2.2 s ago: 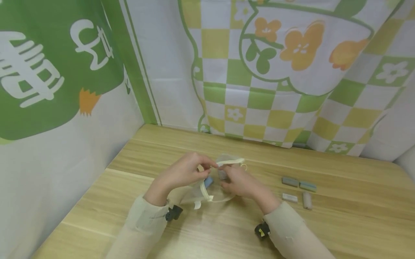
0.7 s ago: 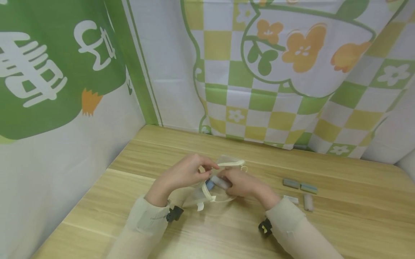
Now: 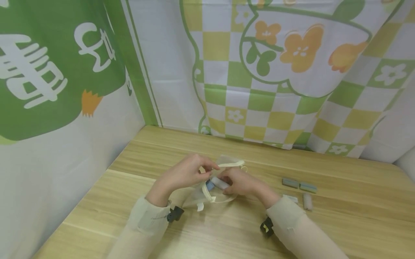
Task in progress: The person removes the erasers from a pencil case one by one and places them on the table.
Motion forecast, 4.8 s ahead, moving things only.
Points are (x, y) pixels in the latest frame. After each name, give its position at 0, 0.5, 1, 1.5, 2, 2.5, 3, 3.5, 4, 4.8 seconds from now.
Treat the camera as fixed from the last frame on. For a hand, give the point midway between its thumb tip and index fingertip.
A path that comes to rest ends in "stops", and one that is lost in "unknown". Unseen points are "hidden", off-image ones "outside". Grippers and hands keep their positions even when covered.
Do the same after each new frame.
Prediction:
long white eraser: (221, 183) (222, 183) (222, 183) (222, 184) (223, 185) (225, 188) (229, 189) (233, 193) (239, 194) (250, 193)
right hand: (214, 186) (215, 185) (216, 183) (217, 183) (218, 185) (219, 188) (224, 191) (228, 193) (232, 194) (244, 194)

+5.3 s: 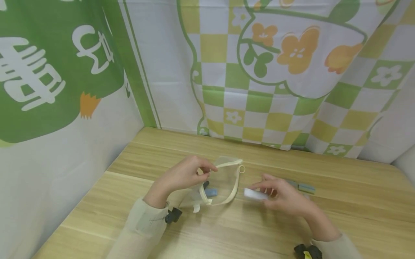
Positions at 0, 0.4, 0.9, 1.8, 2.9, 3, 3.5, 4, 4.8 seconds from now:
long white eraser: (256, 194) (262, 195) (270, 194) (282, 200) (296, 206) (297, 207) (296, 211) (295, 213) (294, 215)
right hand: (249, 195) (255, 195) (261, 195) (273, 200) (287, 205) (288, 206) (288, 210) (286, 212) (285, 214)

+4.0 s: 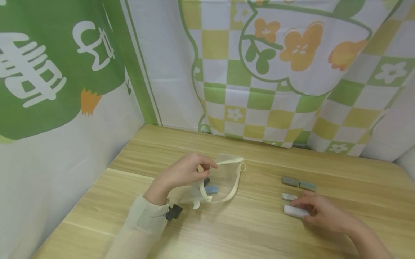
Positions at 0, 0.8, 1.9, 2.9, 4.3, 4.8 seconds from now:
right hand: (287, 210) (286, 212) (254, 189) (222, 186) (208, 190) (207, 190)

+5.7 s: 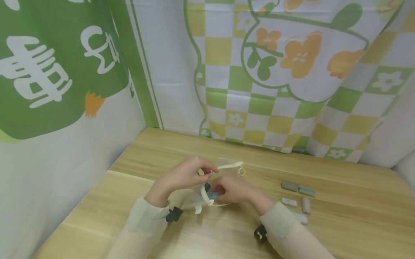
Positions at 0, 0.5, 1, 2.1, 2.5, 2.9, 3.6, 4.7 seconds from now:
blue eraser: (213, 195) (213, 194) (215, 192) (222, 193) (228, 194) (233, 195) (243, 194) (261, 187)
right hand: (208, 196) (210, 194) (214, 193) (221, 194) (227, 195) (230, 196) (240, 196) (257, 189)

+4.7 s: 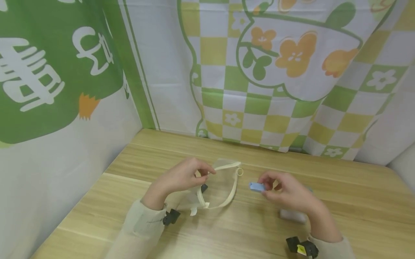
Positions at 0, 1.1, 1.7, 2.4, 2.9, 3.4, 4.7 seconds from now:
blue eraser: (257, 187) (283, 180) (293, 183) (300, 191) (309, 201) (315, 209) (316, 221)
right hand: (254, 189) (276, 182) (287, 185) (295, 193) (304, 202) (310, 210) (310, 221)

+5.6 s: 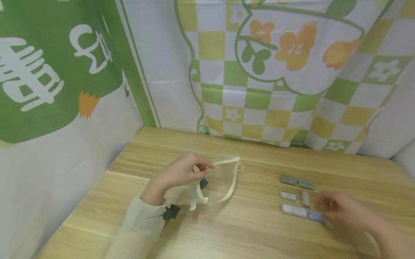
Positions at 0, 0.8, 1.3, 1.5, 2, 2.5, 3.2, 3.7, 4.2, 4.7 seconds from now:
black eraser: (203, 183) (203, 183) (203, 183) (203, 183) (203, 183) (203, 183) (203, 183) (206, 186) (208, 190) (209, 191)
right hand: (310, 209) (273, 191) (252, 184) (244, 183) (225, 182) (214, 180) (202, 182) (203, 184) (205, 188) (204, 192)

